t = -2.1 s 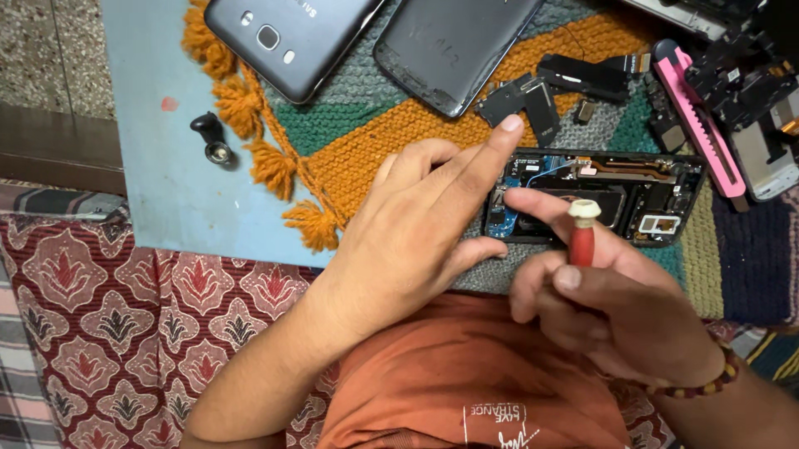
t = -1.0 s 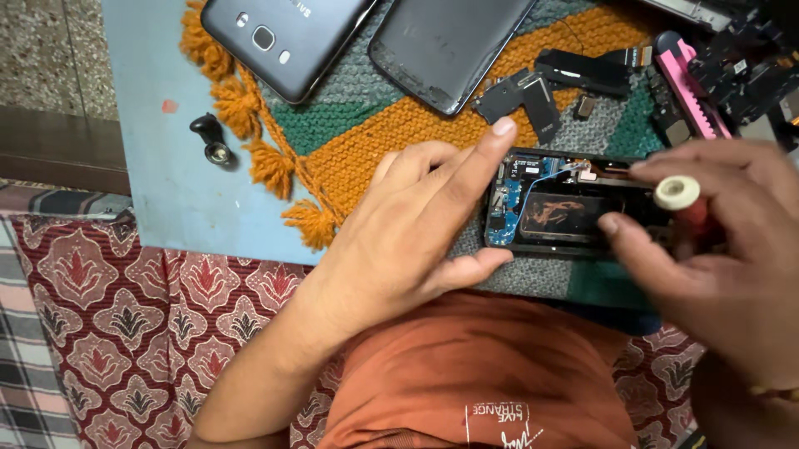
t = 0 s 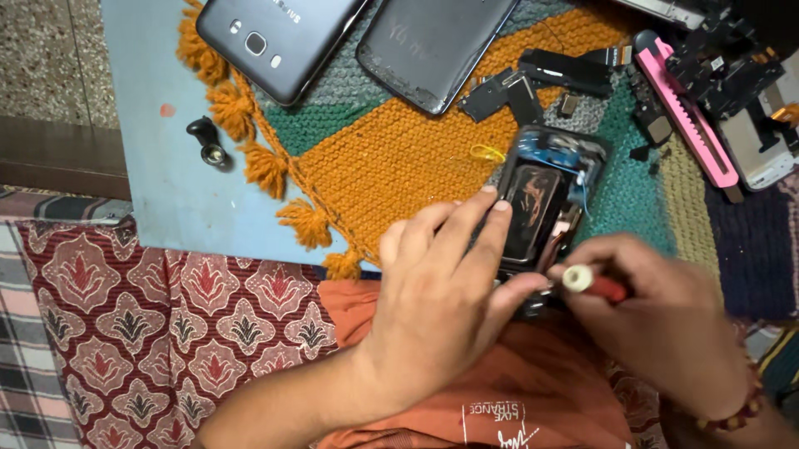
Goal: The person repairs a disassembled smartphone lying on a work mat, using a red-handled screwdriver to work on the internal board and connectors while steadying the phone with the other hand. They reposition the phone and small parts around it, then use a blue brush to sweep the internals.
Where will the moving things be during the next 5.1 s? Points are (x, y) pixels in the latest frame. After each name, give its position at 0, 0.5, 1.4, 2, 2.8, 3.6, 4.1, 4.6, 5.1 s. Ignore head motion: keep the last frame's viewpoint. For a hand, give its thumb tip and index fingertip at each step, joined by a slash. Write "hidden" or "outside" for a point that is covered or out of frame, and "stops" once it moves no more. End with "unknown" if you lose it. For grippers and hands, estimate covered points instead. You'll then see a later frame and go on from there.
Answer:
disassembled smartphone frame: (539, 218) (533, 221) (501, 215) (498, 214) stops
red-handled screwdriver: (608, 289) (682, 165) (612, 164) (606, 160) (670, 156) (604, 188) (796, 155) (738, 275) (665, 322)
thin blue antenna cable: (583, 178) (583, 178) (567, 213) (564, 209) (535, 202) (520, 199) (496, 182) (458, 163) (458, 163)
left hand: (537, 286)/(499, 207) (535, 300)/(526, 200) (462, 277)/(490, 173) (460, 277)/(483, 172) (463, 281)/(487, 175) (475, 218)/(491, 185) (464, 195)/(465, 166) (401, 182)/(417, 135) (503, 269)/(512, 236)
right hand: (564, 283)/(576, 258) (625, 189)/(631, 165) (594, 191)/(596, 165) (586, 185)/(603, 162) (625, 191)/(634, 164) (584, 196)/(586, 159) (718, 179)/(709, 157) outside/(739, 276) (613, 295)/(657, 293)

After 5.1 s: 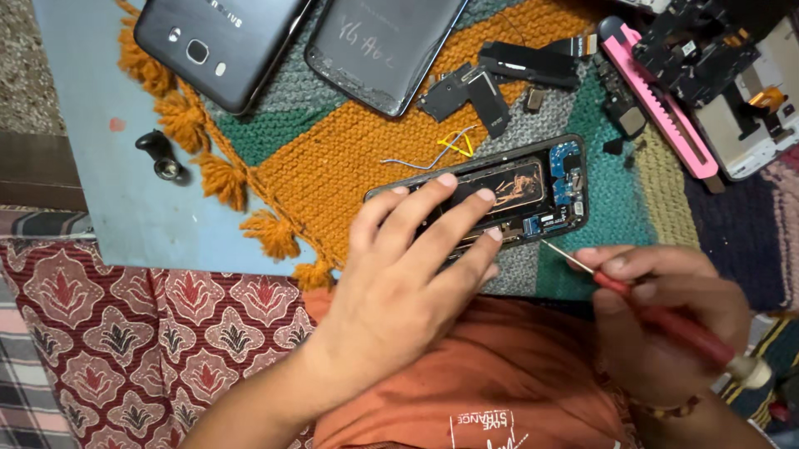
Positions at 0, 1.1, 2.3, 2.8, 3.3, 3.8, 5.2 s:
red-handled screwdriver: (655, 314) (543, 310) (579, 333) (587, 334) (596, 323) (599, 321) (607, 337)
left hand: (487, 267)/(495, 234) (481, 268)/(502, 243) (501, 262)/(528, 230) (494, 261)/(529, 230) (493, 263)/(529, 229) (488, 263)/(526, 220) (499, 272)/(518, 252)
right hand: (602, 288)/(647, 285) (516, 297)/(519, 300) (547, 306)/(555, 317) (555, 300)/(562, 309) (565, 297)/(569, 306) (571, 297)/(577, 309) (572, 305)/(584, 320)

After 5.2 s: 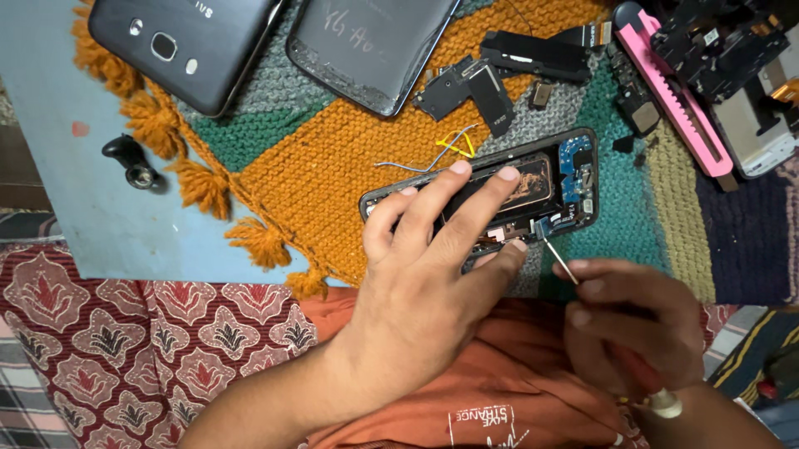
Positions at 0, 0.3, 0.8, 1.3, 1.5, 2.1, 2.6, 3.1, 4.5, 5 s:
red-handled screwdriver: (608, 331) (665, 334) (639, 294) (597, 289) (583, 282) (565, 275) (722, 243) (700, 270) (711, 270) (688, 295)
left hand: (500, 269)/(519, 248) (493, 276)/(510, 253) (485, 281)/(502, 258) (485, 278)/(503, 256) (486, 277)/(503, 255) (486, 278)/(501, 257) (486, 277)/(505, 257) (482, 280)/(501, 260) stops
right hand: (572, 298)/(585, 314) (620, 306)/(648, 308) (593, 268)/(624, 278) (561, 258)/(580, 276) (544, 260)/(561, 257) (537, 259)/(511, 259) (671, 208)/(721, 203) (649, 231)/(707, 233) (673, 239)/(710, 241) (638, 256)/(698, 265)

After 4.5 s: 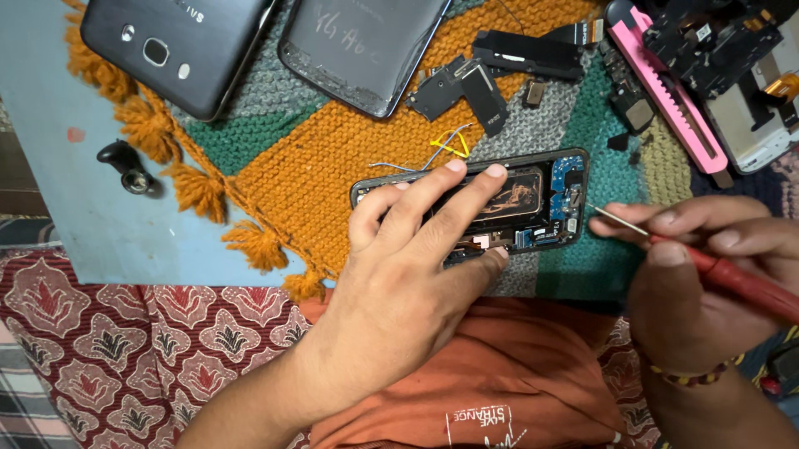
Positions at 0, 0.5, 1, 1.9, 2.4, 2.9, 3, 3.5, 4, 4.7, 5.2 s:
red-handled screwdriver: (709, 266) (686, 291) (633, 315) (573, 283) (694, 277) (667, 265) (645, 286) (575, 289) (705, 329) (702, 249) (712, 229)
left hand: (479, 280)/(498, 260) (479, 279)/(497, 261) (480, 281)/(499, 260) (476, 281)/(491, 260) (472, 279)/(489, 264) (476, 279)/(486, 268) (475, 280)/(485, 268) (478, 280)/(488, 266) (478, 285)/(485, 277) (473, 283)/(484, 273) (472, 281)/(487, 264)
right hand: (670, 235)/(707, 237) (635, 253)/(696, 261) (590, 276)/(621, 290) (545, 280)/(517, 278) (631, 249)/(679, 235) (597, 234)/(639, 225) (586, 252)/(617, 250) (550, 279)/(559, 255) (647, 268)/(635, 250) (659, 221)/(701, 211) (680, 214)/(693, 204)

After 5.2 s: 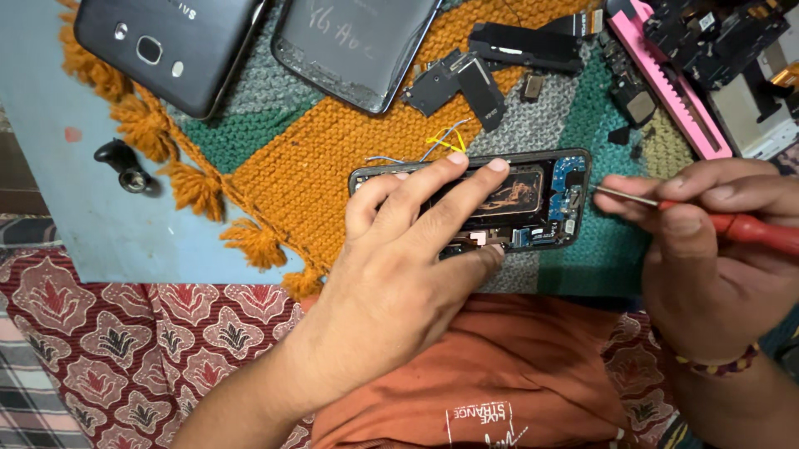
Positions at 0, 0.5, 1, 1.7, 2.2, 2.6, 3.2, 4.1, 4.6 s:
red-handled screwdriver: (718, 223) (710, 243) (703, 262) (710, 265) (550, 261) (580, 249) (596, 245) (698, 292) (676, 294)
left hand: (474, 278)/(488, 260) (472, 275)/(490, 257) (476, 273)/(492, 256) (475, 264)/(492, 240) (473, 266)/(491, 239) (471, 267)/(492, 243) (470, 266)/(488, 245) (476, 278)/(471, 274) (484, 278)/(478, 280)
right hand: (685, 209)/(698, 198) (669, 224)/(703, 217) (655, 243)/(705, 236) (672, 255)/(700, 227) (536, 274)/(511, 233) (571, 255)/(544, 226) (585, 253)/(560, 225) (638, 285)/(682, 271) (607, 280)/(646, 270)

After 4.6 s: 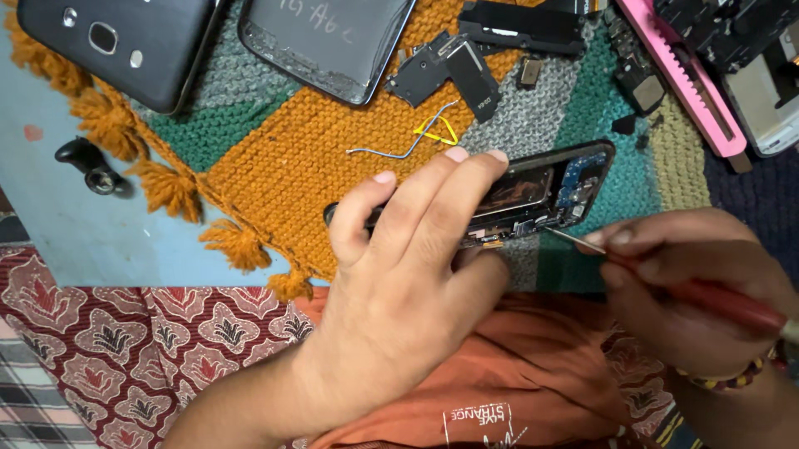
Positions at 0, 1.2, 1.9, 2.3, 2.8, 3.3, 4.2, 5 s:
red-handled screwdriver: (680, 286) (679, 270) (560, 287) (562, 279) (587, 255) (538, 268) (536, 262) (603, 281)
left hand: (481, 274)/(475, 276) (482, 259)/(489, 238) (488, 270)/(476, 272) (488, 263)/(481, 254) (482, 251)/(492, 229) (483, 268)/(477, 259) (483, 264)/(477, 257) (499, 268)/(480, 235)
right hand: (609, 271)/(649, 261) (600, 260)/(643, 250) (549, 274)/(537, 240) (542, 287)/(514, 232) (557, 257)/(574, 223) (557, 259)/(524, 223) (544, 248)/(537, 212) (546, 253)/(571, 221)

